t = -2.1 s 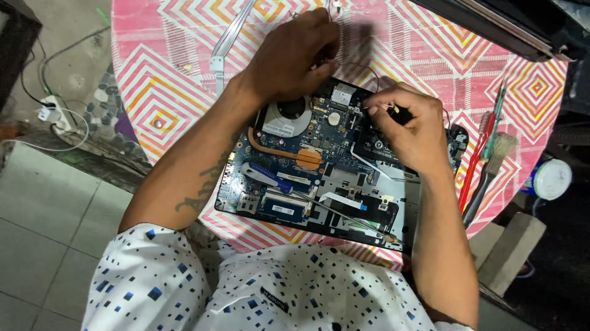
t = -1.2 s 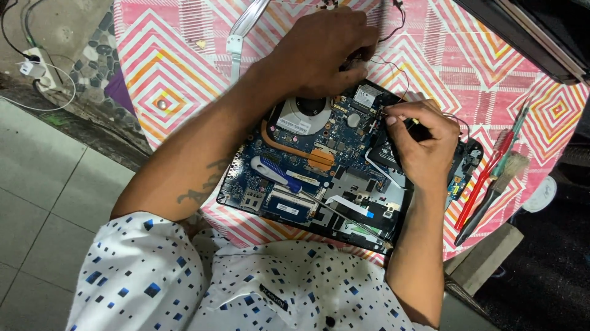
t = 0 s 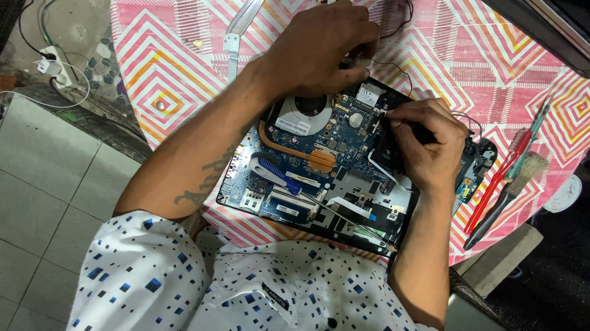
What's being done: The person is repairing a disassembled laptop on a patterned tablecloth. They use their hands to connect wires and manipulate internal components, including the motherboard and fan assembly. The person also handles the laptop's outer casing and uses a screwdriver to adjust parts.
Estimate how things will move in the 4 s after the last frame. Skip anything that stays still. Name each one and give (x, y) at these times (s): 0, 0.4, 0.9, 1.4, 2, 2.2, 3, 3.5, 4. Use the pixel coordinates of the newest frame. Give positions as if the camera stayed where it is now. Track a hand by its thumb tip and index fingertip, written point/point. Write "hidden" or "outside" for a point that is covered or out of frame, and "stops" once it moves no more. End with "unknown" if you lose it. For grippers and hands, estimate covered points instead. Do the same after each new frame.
right hand: (395, 118)/(391, 118) (397, 116)/(395, 110) (396, 117)/(395, 112) (416, 109)/(406, 108) (409, 113)/(407, 112) (408, 113)/(405, 112) (407, 114)/(405, 111) (409, 112)/(406, 111) (431, 107)/(432, 107)

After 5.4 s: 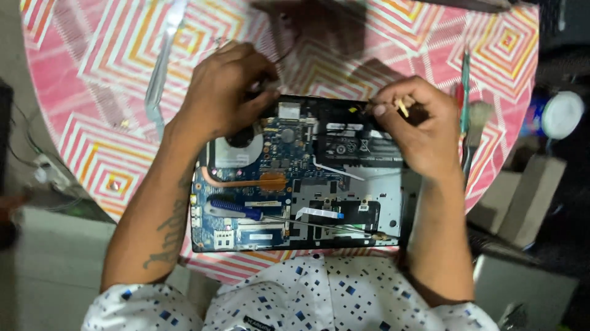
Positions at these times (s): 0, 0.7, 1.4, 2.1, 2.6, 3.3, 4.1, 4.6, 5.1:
thin red and black wire: (323, 96) (349, 97) (358, 99) (318, 94) (307, 88) (288, 82) (224, 99) (244, 98) (263, 98)
left hand: (277, 93)/(272, 83) (294, 99)/(288, 83) (291, 95)/(283, 83) (282, 73)/(283, 80) (272, 62)/(277, 76) (270, 68)/(275, 73) (207, 100)/(218, 76) (191, 48)/(203, 64) (227, 71)/(230, 66)
right hand: (375, 104)/(379, 105) (417, 110)/(412, 96) (441, 96)/(435, 92) (461, 87)/(456, 84) (471, 96)/(471, 91) (445, 145)/(450, 149) (465, 156)/(454, 150) (322, 256)/(322, 227) (329, 251)/(327, 237)

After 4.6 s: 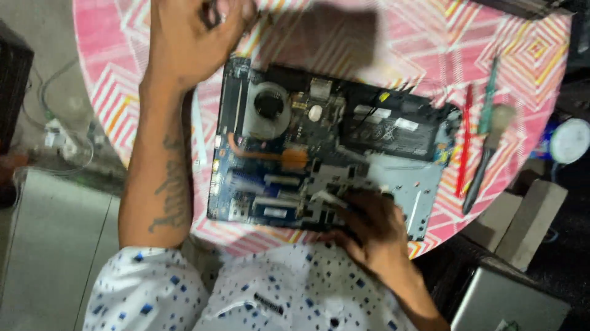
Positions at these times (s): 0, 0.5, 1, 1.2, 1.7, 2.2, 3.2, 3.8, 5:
thin red and black wire: (279, 73) (297, 86) stops
left hand: (240, 5)/(249, 23) (272, 33)/(275, 28) outside outside outside outside outside outside/(278, 7) (232, 67)/(229, 66)
right hand: (335, 233)/(337, 206) (344, 227)/(343, 214) (344, 233)/(346, 213) (340, 227)/(341, 207) (341, 225)/(342, 204) (341, 227)/(343, 207) (350, 230)/(356, 216) (358, 229)/(362, 218) (419, 189)/(419, 192)

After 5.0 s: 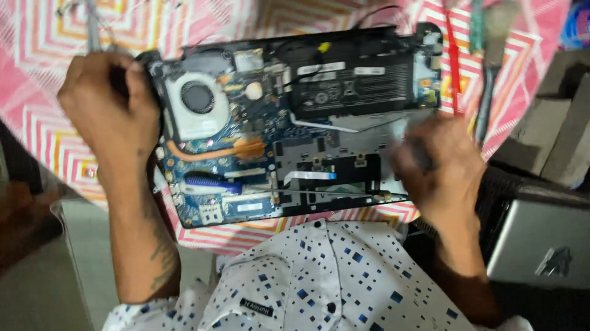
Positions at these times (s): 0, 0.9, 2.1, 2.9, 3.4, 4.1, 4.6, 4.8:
blue and white handled screwdriver: (263, 189) (425, 31) outside (462, 1) (417, 58) (392, 50) (390, 55) (389, 57)
open laptop chassis with motherboard: (295, 129) (297, 127) (321, 147) (328, 146) (319, 144) (310, 134) stops
short black cable with connector: (106, 28) (106, 28) (120, 41) (87, 54) (112, 35) stops
left hand: (130, 64)/(133, 62) (137, 59)/(128, 53) (131, 88)/(144, 89) (88, 133)/(90, 119) (194, 163)/(125, 134) (166, 135)/(93, 99) (181, 98)/(163, 62) (190, 98)/(188, 69)
right hand: (402, 143)/(401, 147) (446, 93)/(463, 77) (450, 90)/(460, 86) (456, 105)/(459, 96) (437, 132)/(447, 121) (424, 124)/(433, 105) (422, 124)/(427, 106) (424, 124)/(428, 106)

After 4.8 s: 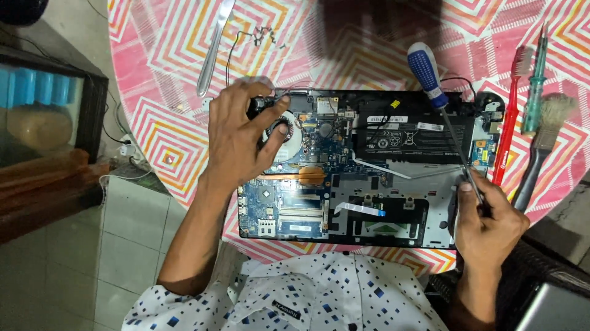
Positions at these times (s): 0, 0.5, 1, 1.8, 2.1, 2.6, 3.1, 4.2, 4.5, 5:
thin red and black wire: (300, 89) (300, 89) (300, 89) (300, 89) (302, 82) (308, 68) (300, 86) (318, 68) (329, 72) (333, 53)
blue and white handled screwdriver: (447, 121) (441, 126) (436, 128) (320, 233) (328, 238) stops
left hand: (283, 123)/(287, 101) (272, 120)/(278, 96) (270, 114)/(271, 103) (290, 148)/(303, 134) (307, 152)/(302, 148) (332, 97)/(327, 93) (256, 49)/(252, 67) (271, 48)/(260, 64) (270, 48)/(262, 62) (266, 50)/(259, 64)
right hand: (468, 185)/(475, 170) (465, 183)/(473, 169) (466, 186)/(471, 174) (395, 224)/(401, 222) (390, 196)/(393, 189) (334, 98)/(331, 87) (343, 101)/(340, 101) (374, 67)/(369, 64) (376, 72)/(367, 69) (384, 65)/(377, 57)

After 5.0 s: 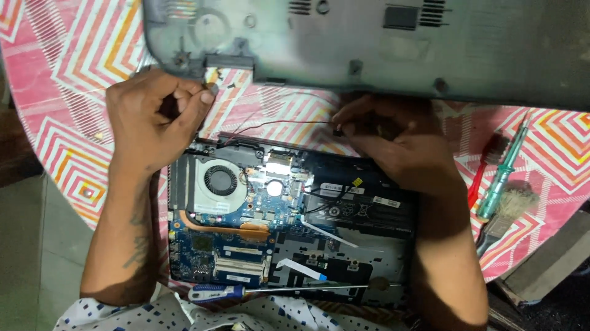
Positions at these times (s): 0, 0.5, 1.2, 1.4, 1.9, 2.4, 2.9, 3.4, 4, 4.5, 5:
thin red and black wire: (281, 121) (283, 115) (281, 117) (280, 116) (281, 117) (283, 116) (284, 122) (284, 124) (282, 109) hidden hidden
left hand: (207, 86)/(198, 101) (204, 87)/(198, 102) (207, 90)/(189, 112) (208, 91)/(189, 112) (209, 90)/(193, 110) (208, 91)/(195, 108) (209, 91)/(197, 106) (210, 92)/(198, 107) (204, 92)/(198, 107) (271, 173)/(278, 161) (296, 180)/(294, 170)
right hand: (343, 138)/(336, 128) (337, 130)/(336, 120) (335, 129)/(335, 122) (332, 130)/(334, 124) (327, 134)/(335, 124) (332, 128)/(332, 124) (336, 127)/(332, 125) (332, 129)/(332, 125) (334, 136)/(334, 122) (312, 215)/(304, 202) (299, 234)/(290, 229)

